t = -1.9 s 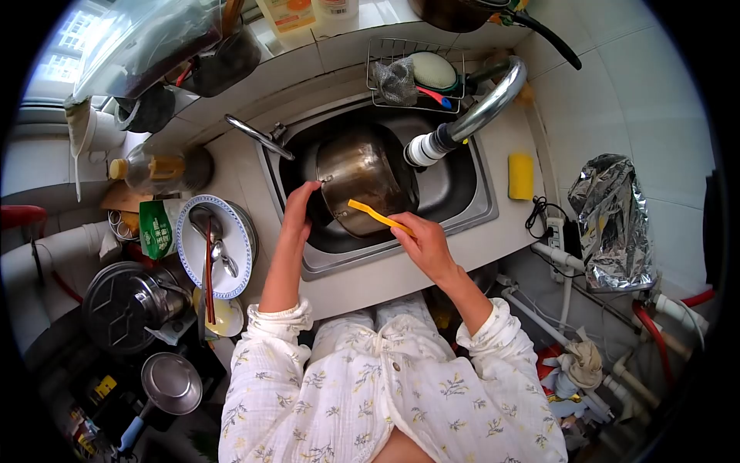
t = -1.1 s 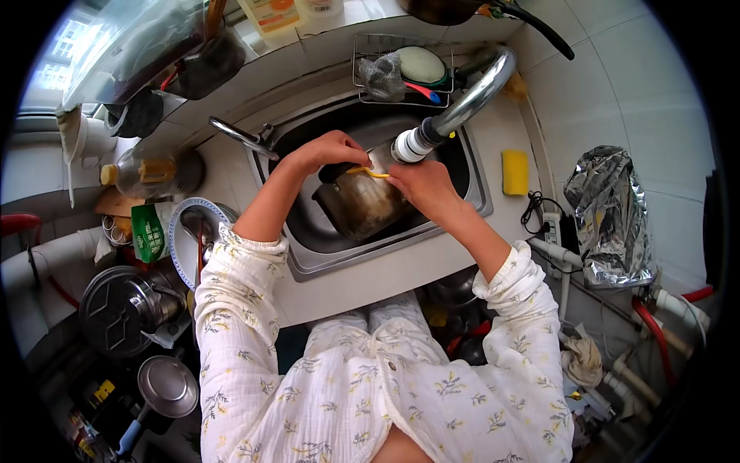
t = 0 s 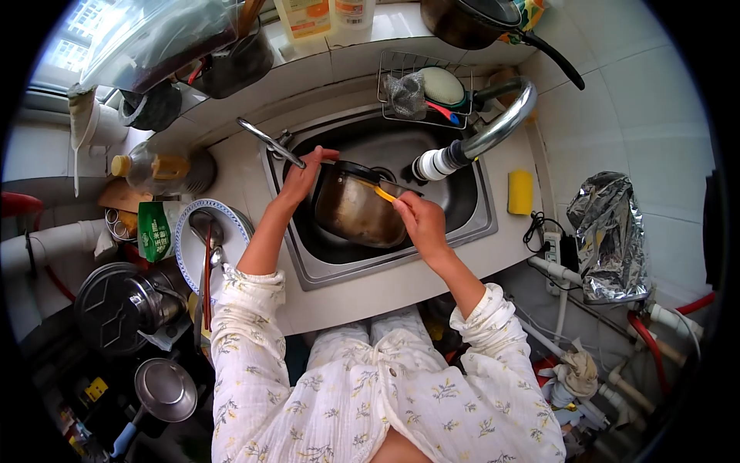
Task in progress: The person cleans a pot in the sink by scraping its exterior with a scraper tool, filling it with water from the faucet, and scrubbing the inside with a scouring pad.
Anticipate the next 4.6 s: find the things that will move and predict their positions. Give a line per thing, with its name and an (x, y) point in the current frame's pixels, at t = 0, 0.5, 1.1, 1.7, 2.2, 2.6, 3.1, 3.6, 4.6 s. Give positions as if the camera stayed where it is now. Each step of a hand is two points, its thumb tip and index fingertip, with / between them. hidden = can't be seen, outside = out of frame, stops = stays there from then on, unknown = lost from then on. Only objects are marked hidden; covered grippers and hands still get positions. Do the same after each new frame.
yellow long-handled scraper tool: (385, 196) (405, 176) (392, 180) (399, 178) (398, 179) (395, 178) (392, 177) (395, 176) (415, 181)
left hand: (326, 152)/(337, 152) (366, 138)/(348, 158) (357, 146)/(340, 162) (360, 145)/(346, 159) (364, 139)/(347, 163) (362, 134)/(344, 163) (359, 135)/(343, 165) (359, 136)/(343, 166) (340, 178)/(324, 200)
right hand: (396, 202)/(401, 204) (424, 192)/(427, 192) (412, 195)/(412, 197) (414, 194)/(412, 205) (414, 193)/(413, 203) (411, 191)/(412, 202) (410, 189)/(411, 199) (411, 188)/(410, 203) (431, 185)/(435, 200)

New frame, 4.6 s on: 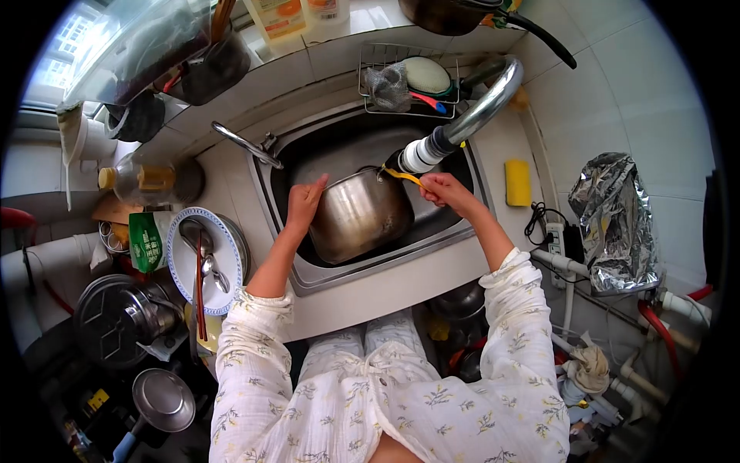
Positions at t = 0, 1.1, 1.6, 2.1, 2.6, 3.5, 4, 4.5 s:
yellow long-handled scraper tool: (405, 176) (396, 168) (405, 185) (402, 178) (406, 182) (377, 159) (406, 175) (402, 161)
left hand: (326, 178)/(311, 202) (318, 171)/(306, 194) (333, 172)/(321, 196) (342, 178)/(332, 201) (327, 169)/(322, 189) (320, 170)/(316, 192) (318, 171)/(312, 193) (300, 174)/(297, 201)
right hand: (422, 179)/(427, 195) (413, 174)/(419, 187) (422, 195)/(424, 206) (419, 189)/(423, 195) (420, 194)/(422, 204) (395, 170)/(398, 176) (422, 185)/(423, 190) (418, 172)/(418, 175)

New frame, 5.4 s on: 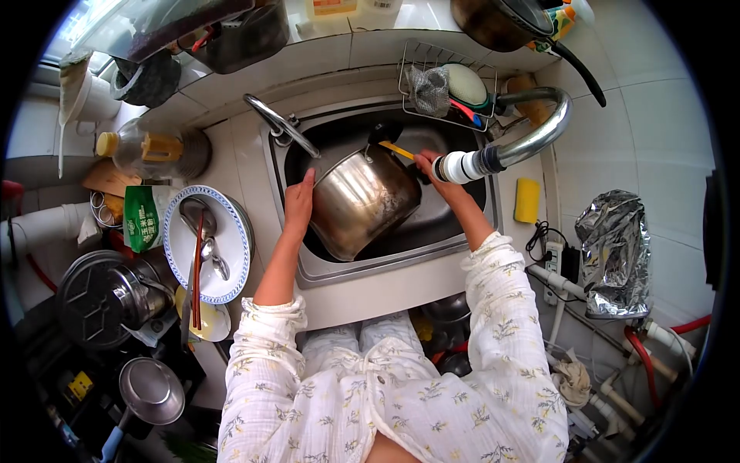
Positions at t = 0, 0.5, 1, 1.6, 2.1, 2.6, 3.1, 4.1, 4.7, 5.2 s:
steel pot with black handles: (363, 200) (364, 199) (361, 199) (367, 199) (362, 199) (356, 202) (363, 209) (353, 215) (381, 214) (378, 214)
yellow long-handled scraper tool: (400, 152) (417, 162) (404, 155) (413, 152) (426, 150) (392, 153) (403, 169) (345, 158) (363, 170) (362, 172)
left hand: (310, 171)/(307, 199) (313, 168)/(311, 195) (309, 170)/(307, 198) (316, 169)/(311, 196) (305, 172)/(305, 201) (303, 196)/(311, 207) (361, 165)/(345, 173) (327, 183)/(332, 191) (358, 185)/(362, 196) (353, 187)/(355, 197)
right hand: (416, 158)/(421, 166) (431, 166)/(435, 171) (425, 164)/(428, 167) (431, 159)/(434, 159) (442, 170)/(445, 159) (405, 166)/(409, 163) (408, 195)/(412, 169) (359, 178)/(360, 169) (371, 200)/(376, 185) (372, 201)/(377, 183)

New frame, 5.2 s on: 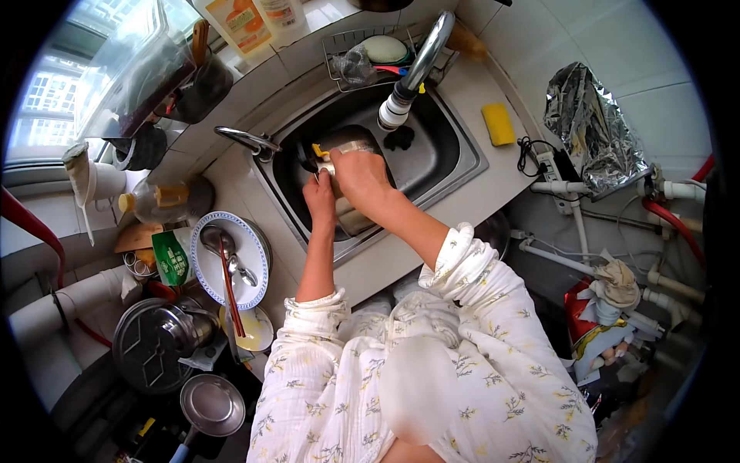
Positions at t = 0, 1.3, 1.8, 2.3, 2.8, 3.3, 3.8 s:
steel pot with black handles: (354, 182) (347, 183) (346, 184) (336, 171) (335, 168) (331, 165) (329, 162)
yellow long-handled scraper tool: (321, 152) (338, 138) (351, 148) (351, 169) (338, 156) (336, 142) (340, 152)
left hand: (324, 168)/(330, 176) (309, 167)/(319, 170) (308, 156)/(321, 169) (298, 136)/(306, 151) (296, 134)/(309, 139) (339, 203)/(338, 214) (303, 186)/(311, 185)
right hand: (338, 170)/(337, 155) (357, 151)/(361, 151) (373, 162)/(361, 145) (367, 181)/(362, 173) (349, 171)/(348, 179) (346, 156)/(345, 164) (351, 167)/(344, 144)

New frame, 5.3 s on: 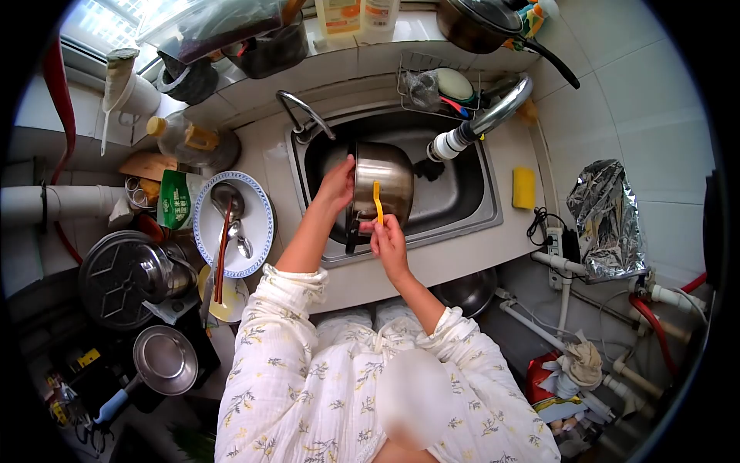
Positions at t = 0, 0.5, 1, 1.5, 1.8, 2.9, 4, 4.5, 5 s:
steel pot with black handles: (382, 185) (371, 187) (392, 202) (394, 206) (400, 204) (398, 193) (398, 193) (388, 198) (386, 199)
yellow long-handled scraper tool: (378, 203) (389, 181) (416, 167) (407, 179) (409, 188) (395, 188) (408, 185) (415, 185) (392, 186)
left hand: (350, 156)/(361, 161) (381, 220)/(367, 198) (371, 176)/(365, 164) (375, 187)/(377, 170) (376, 201)/(385, 173) (373, 204)/(388, 157) (371, 203)/(385, 157) (357, 207)/(366, 180) (358, 206)/(360, 171)
right hand: (378, 223)/(373, 226) (391, 200)/(385, 202) (435, 172)/(438, 172) (426, 183)/(430, 184) (428, 192)/(433, 194) (418, 188)/(423, 188) (423, 186)/(433, 184) (433, 190)/(440, 188) (411, 190)/(419, 187)

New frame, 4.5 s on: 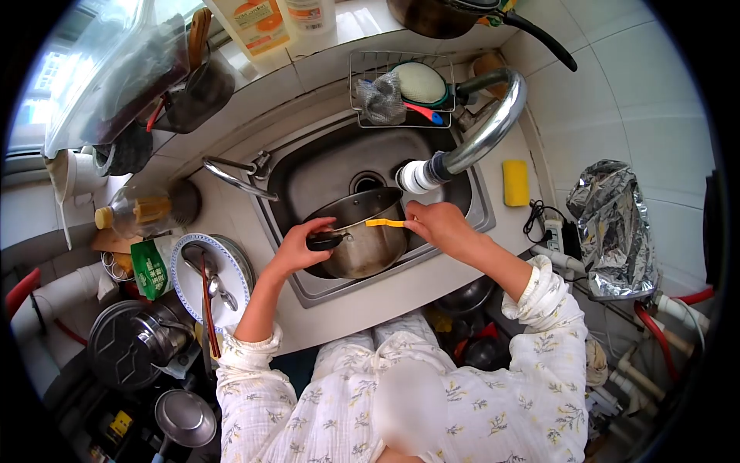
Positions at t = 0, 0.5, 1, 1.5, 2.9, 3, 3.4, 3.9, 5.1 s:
steel pot with black handles: (361, 235) (359, 236) (360, 236) (361, 236) (365, 236) (365, 235) (366, 236) (382, 235) (361, 231)
yellow long-handled scraper tool: (387, 222) (361, 229) (348, 232) (373, 225) (364, 228) (381, 223) (392, 221) (386, 241) (356, 226)
left hand: (328, 251)/(333, 217) (329, 250)/(325, 209) (331, 250)/(329, 202) (334, 249)/(332, 198) (335, 251)/(335, 197) (335, 249)/(335, 197) (335, 250)/(336, 199) (358, 236)/(353, 194) (338, 226)/(332, 220)
right hand: (409, 226)/(417, 221) (384, 229)/(392, 224) (369, 230)/(379, 223) (394, 225)/(404, 216) (387, 226)/(398, 220) (400, 224)/(411, 218) (416, 220)/(426, 217) (398, 249)/(405, 247) (374, 234)/(381, 237)

